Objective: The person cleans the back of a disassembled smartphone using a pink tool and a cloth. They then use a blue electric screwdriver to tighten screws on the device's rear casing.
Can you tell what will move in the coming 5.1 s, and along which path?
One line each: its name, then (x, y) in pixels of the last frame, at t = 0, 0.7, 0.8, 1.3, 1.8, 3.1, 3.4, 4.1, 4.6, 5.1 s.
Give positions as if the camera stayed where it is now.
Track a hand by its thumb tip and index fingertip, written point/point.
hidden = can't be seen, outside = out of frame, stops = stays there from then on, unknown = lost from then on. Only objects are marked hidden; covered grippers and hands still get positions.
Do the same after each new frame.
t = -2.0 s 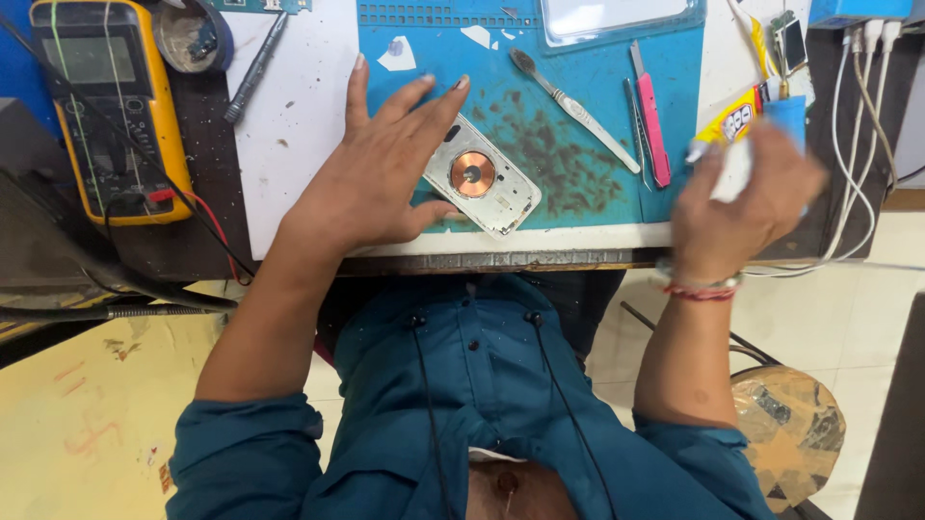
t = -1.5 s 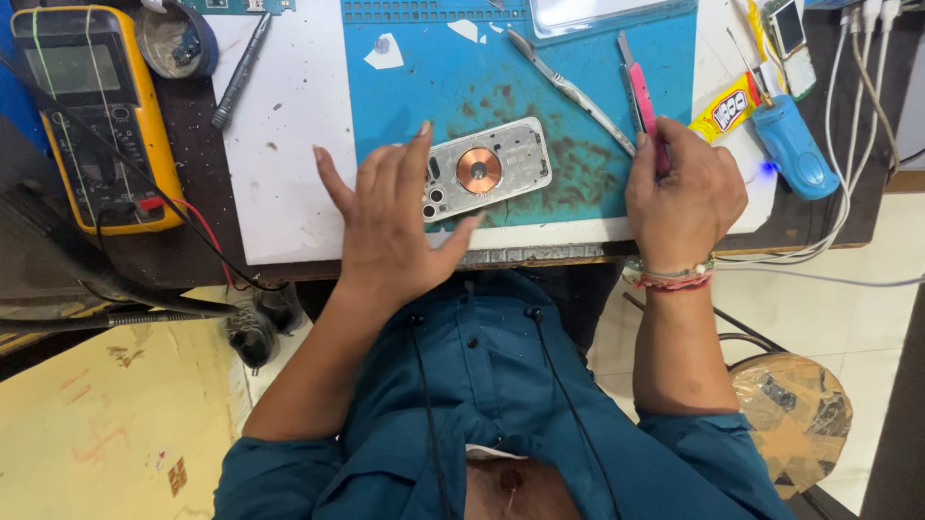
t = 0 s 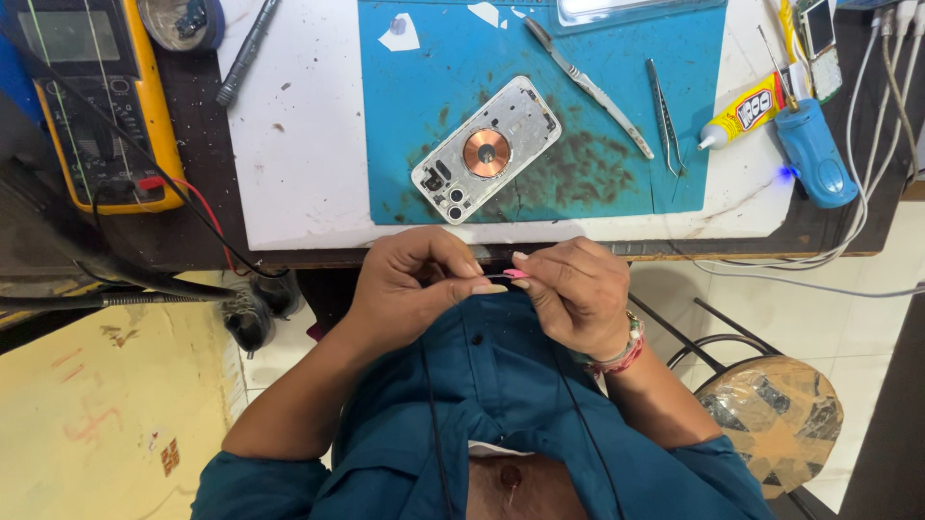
white smartphone with exposed copper coil: (486, 150) (486, 150) (486, 150) (490, 140) stops
pink utility knife: (520, 274) (577, 216) (581, 224) hidden hidden (522, 196) (523, 185) (517, 194) (521, 191) (539, 162)
left hand: (479, 286)/(466, 274) (347, 183)/(329, 137) (419, 210)/(372, 139) (475, 226)/(410, 141) (474, 229)/(406, 140) (476, 226)/(406, 139) (477, 230)/(411, 142) (475, 224)/(403, 136) (476, 227)/(412, 137) (483, 230)/(413, 136)
right hand: (522, 274)/(520, 259) (574, 221)/(575, 194) (562, 219)/(564, 199) (471, 197)/(465, 188) (465, 181)/(460, 165) (463, 196)/(458, 181) (475, 179)/(461, 156) (466, 192)/(449, 165) (473, 183)/(451, 153) (490, 158)/(477, 146)

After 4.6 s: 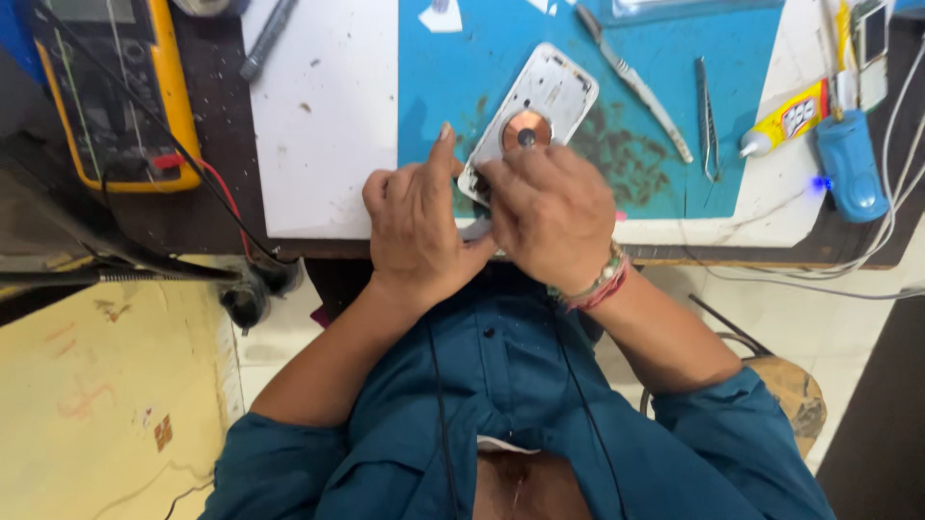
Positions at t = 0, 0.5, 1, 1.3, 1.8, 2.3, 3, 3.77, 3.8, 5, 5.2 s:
white smartphone with exposed copper coil: (528, 129) (526, 134) (531, 125) (526, 124) (528, 127) (531, 127) (530, 118) (534, 111) (533, 120) (528, 125) (529, 127)
pink utility knife: (556, 198) (578, 168) (564, 184) (569, 175) (556, 200) (560, 200) (562, 190) (563, 187) (563, 197) (568, 179) (563, 196)
left hand: (499, 228)/(442, 133) (509, 233)/(444, 133) (495, 222)/(489, 129) (496, 222)/(490, 131) (489, 212)/(490, 125) (487, 217)/(488, 135) (489, 214)/(487, 128) (488, 213)/(489, 126) (487, 212)/(489, 124) (491, 222)/(485, 141) (487, 217)/(489, 133)
right hand: (503, 185)/(484, 152) (524, 160)/(512, 147) (513, 182)/(495, 161) (516, 170)/(501, 145) (501, 186)/(485, 160) (503, 198)/(487, 177) (508, 189)/(492, 171) (503, 194)/(488, 167) (498, 200)/(487, 172) (512, 192)/(492, 165) (498, 192)/(479, 165)

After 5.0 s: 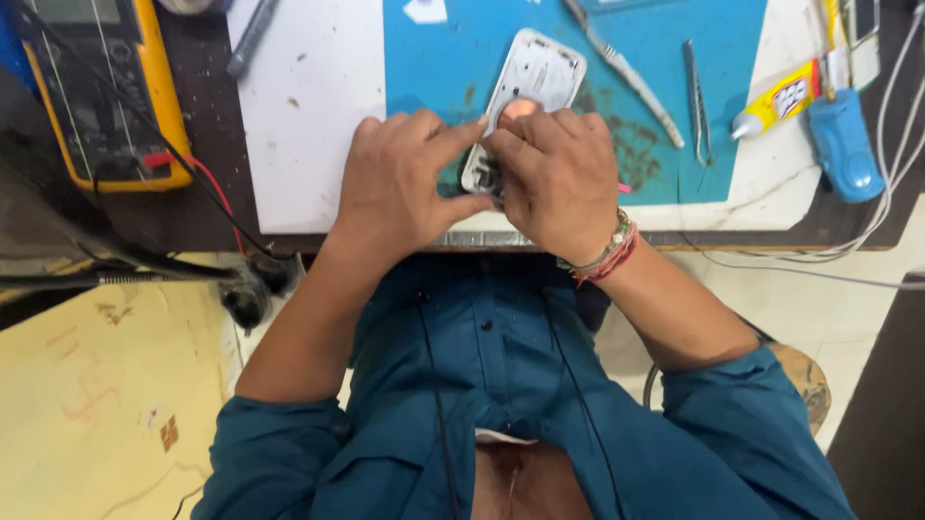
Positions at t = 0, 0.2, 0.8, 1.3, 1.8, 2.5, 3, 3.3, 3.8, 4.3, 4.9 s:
white smartphone with exposed copper coil: (523, 114) (524, 116) (525, 116) (522, 117) (521, 116) (524, 119) (526, 127) (526, 127) (526, 127) (474, 137) (475, 137)
pink utility knife: (564, 168) (558, 184) (562, 182) (562, 152) (559, 145) (598, 133) (642, 204) (543, 267) (598, 214) (636, 189) (689, 208)
left hand: (488, 212)/(480, 131) (484, 208)/(484, 123) (484, 208)/(483, 122) (489, 214)/(484, 125) (485, 210)/(481, 125) (489, 205)/(483, 121) (494, 229)/(475, 146) (515, 274)/(510, 267) (499, 242)/(467, 167) (492, 224)/(487, 130) (523, 209)/(510, 105)
right hand: (508, 182)/(487, 155) (494, 181)/(474, 154) (495, 207)/(474, 184) (501, 201)/(471, 183) (505, 196)/(471, 180) (552, 215)/(511, 201) (605, 192)/(597, 176) (526, 274)/(537, 262) (568, 185)/(564, 162) (628, 182)/(643, 140) (622, 157)/(608, 145)

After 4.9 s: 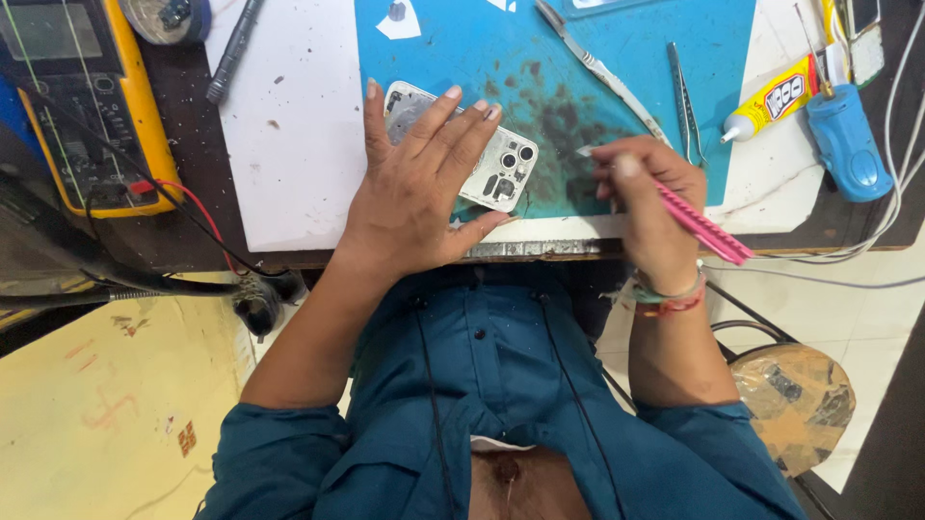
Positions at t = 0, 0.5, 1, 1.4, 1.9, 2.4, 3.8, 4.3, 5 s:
pink utility knife: (679, 211) (652, 198) (639, 163) (630, 175) (631, 187) (630, 176) (638, 160) (640, 151) (644, 135)
right hand: (608, 162)/(595, 149) (577, 158)/(586, 145) (553, 155)/(560, 147) (551, 153)/(563, 150) (550, 157)/(564, 157) (547, 159)/(556, 154) (539, 165)/(552, 164) (543, 162)/(553, 161) (542, 155)/(552, 156)

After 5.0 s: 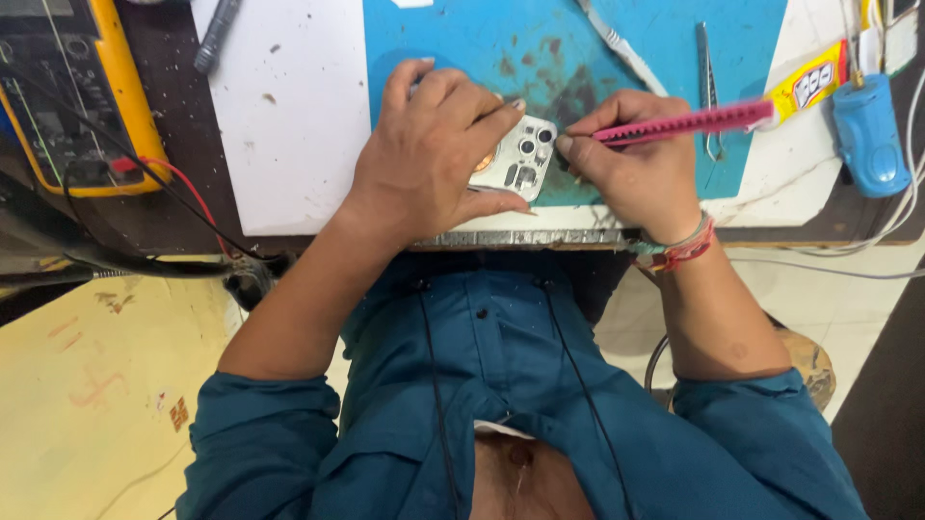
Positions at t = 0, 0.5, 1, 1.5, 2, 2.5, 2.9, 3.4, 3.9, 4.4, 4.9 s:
pink utility knife: (671, 126) (672, 118) (671, 148) (652, 183) (649, 182) (641, 188) (652, 182) (642, 190) (643, 194) (610, 221) (645, 183)
left hand: (526, 214)/(518, 107) (527, 215)/(520, 109) (522, 211)/(514, 103) (523, 214)/(515, 109) (522, 215)/(513, 108) (521, 219)/(513, 110) (520, 218)/(513, 110) (521, 218)/(511, 106) (518, 218)/(508, 111) (510, 217)/(504, 112) (505, 214)/(504, 117)
right hand: (560, 143)/(570, 145) (564, 139)/(574, 138) (566, 139)/(581, 130) (564, 162)/(577, 156) (561, 160)/(572, 154) (566, 149)/(572, 145) (562, 156)/(573, 153) (563, 154)/(574, 151) (562, 159)/(572, 157) (557, 153)/(565, 161) (561, 148)/(571, 150)

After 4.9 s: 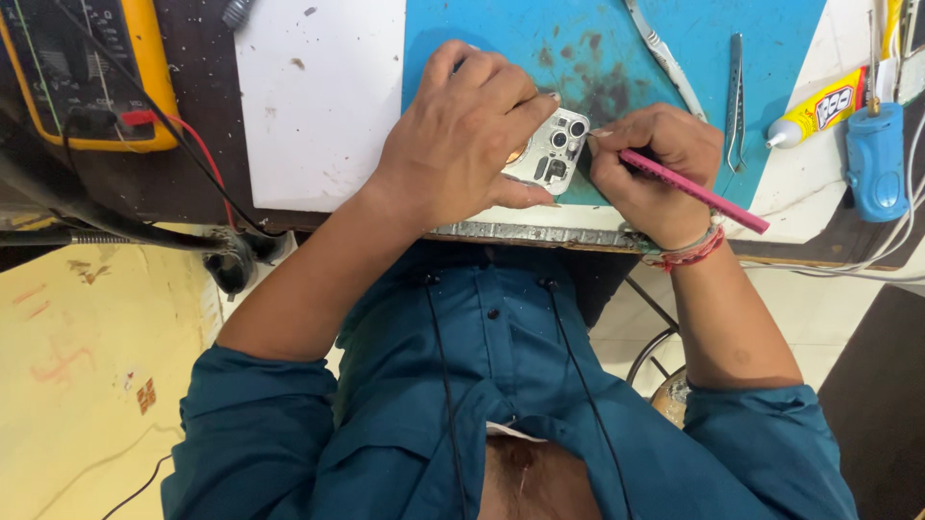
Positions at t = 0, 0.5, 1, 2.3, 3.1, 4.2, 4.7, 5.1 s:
white smartphone with exposed copper coil: (509, 131) (512, 132) (512, 132) (513, 132) (510, 134) (512, 147) (543, 148) (543, 145)
pink utility knife: (684, 183) (683, 179) (673, 186) (689, 176) (689, 163) (768, 171) (666, 168) (663, 148)
left hand: (537, 203)/(551, 102) (540, 204)/(552, 97) (540, 204)/(551, 100) (542, 209)/(552, 100) (538, 206)/(548, 99) (480, 197)/(485, 47) (526, 230)/(483, 130) (526, 229)/(482, 128)
right hand: (600, 141)/(611, 143) (597, 134)/(613, 144) (601, 131)/(617, 139) (599, 136)/(615, 138) (596, 124)/(608, 125) (673, 126)/(678, 134) (613, 129)/(616, 99) (603, 102)/(606, 80)

